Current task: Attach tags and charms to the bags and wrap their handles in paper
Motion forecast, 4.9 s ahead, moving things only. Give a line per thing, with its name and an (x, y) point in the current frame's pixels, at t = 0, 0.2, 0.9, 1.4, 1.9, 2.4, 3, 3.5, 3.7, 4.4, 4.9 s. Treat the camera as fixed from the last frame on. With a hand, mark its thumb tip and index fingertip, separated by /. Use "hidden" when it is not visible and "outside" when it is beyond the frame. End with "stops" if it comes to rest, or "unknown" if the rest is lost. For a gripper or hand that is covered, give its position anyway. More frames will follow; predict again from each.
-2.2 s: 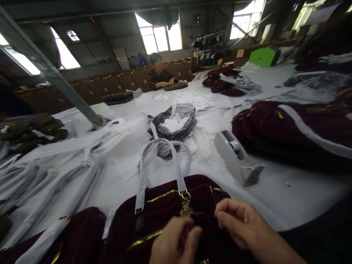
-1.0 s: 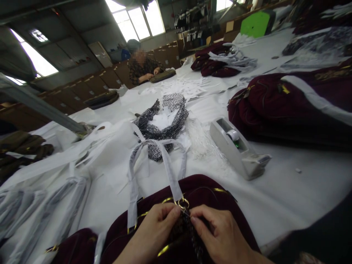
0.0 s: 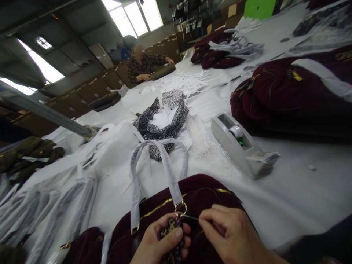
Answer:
leopard-print charm with braided cord: (172, 231) (171, 231) (173, 232) (174, 229) (175, 229) (176, 233) (175, 233) (179, 236) (179, 235) (188, 236) (190, 242)
left hand: (184, 228)/(181, 218) (186, 230)/(181, 217) (191, 230)/(185, 218) (192, 225)/(186, 217) (188, 222)/(185, 216) (184, 220)/(183, 217) (177, 210)/(180, 216) (179, 215)/(183, 218) (178, 212)/(181, 216) (181, 219)/(173, 232) (181, 215)/(178, 227)
right hand: (203, 220)/(201, 228) (203, 219)/(201, 230) (199, 221)/(199, 231) (199, 214)/(195, 220) (195, 214)/(195, 223) (195, 214)/(193, 224) (192, 212)/(189, 222) (198, 212)/(188, 219) (197, 210)/(183, 205) (193, 205)/(184, 205) (184, 221)/(181, 229)

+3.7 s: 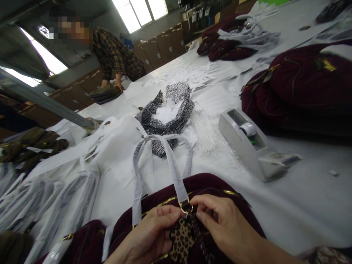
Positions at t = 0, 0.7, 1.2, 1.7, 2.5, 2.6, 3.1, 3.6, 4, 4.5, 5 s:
leopard-print charm with braided cord: (183, 238) (192, 239) (195, 248) (198, 248) (196, 246) (195, 246) (189, 242) (194, 234) (196, 227) (189, 231) (188, 229)
left hand: (182, 213)/(185, 216) (185, 221)/(177, 234) (186, 218)/(183, 230) (195, 223)/(187, 214) (195, 222)/(188, 209) (191, 219)/(187, 208) (178, 212)/(182, 219) (180, 204)/(183, 207) (185, 205)/(185, 206) (178, 209)/(185, 200) (174, 207)/(178, 212)
right hand: (202, 212)/(187, 206) (198, 206)/(189, 206) (189, 224)/(186, 233) (194, 213)/(193, 221) (198, 204)/(200, 216) (194, 204)/(195, 215) (185, 212)/(182, 216) (187, 209)/(188, 212) (191, 204)/(191, 210) (191, 204)/(193, 213) (190, 199)/(188, 203)

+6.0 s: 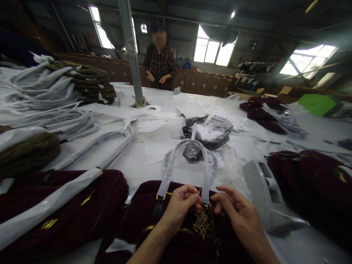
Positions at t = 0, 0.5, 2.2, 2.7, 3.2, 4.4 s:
leopard-print charm with braided cord: (202, 222) (198, 219) hidden hidden hidden (208, 238)
right hand: (220, 195)/(216, 189) (205, 197)/(205, 196) unknown

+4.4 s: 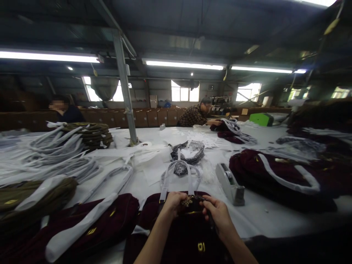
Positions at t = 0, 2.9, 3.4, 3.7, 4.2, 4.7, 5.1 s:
leopard-print charm with braided cord: (190, 201) hidden (194, 217) (195, 218) (197, 219) (205, 204) (202, 207)
white wrapping paper sheet: hidden (139, 162) (167, 233) (179, 222) (170, 249) (192, 240) (205, 235)

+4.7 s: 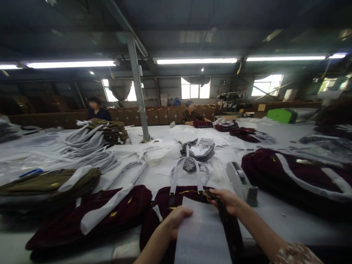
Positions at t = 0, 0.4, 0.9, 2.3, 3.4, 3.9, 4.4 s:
leopard-print charm with braided cord: (215, 201) (211, 203) (208, 211) (206, 210) hidden hidden (211, 240)
white wrapping paper sheet: (201, 233) (214, 231) (209, 234) (209, 215) (202, 228) (206, 236) (204, 239)
left hand: (193, 213)/(198, 209) (200, 205)/(207, 204) (204, 202)/(210, 206) (204, 203)/(204, 201) (206, 199)/(206, 205) (206, 203)/(206, 204) (204, 201)/(205, 204)
right hand: (209, 191)/(208, 193) (205, 193)/(204, 196) (204, 204)/(204, 200) unknown

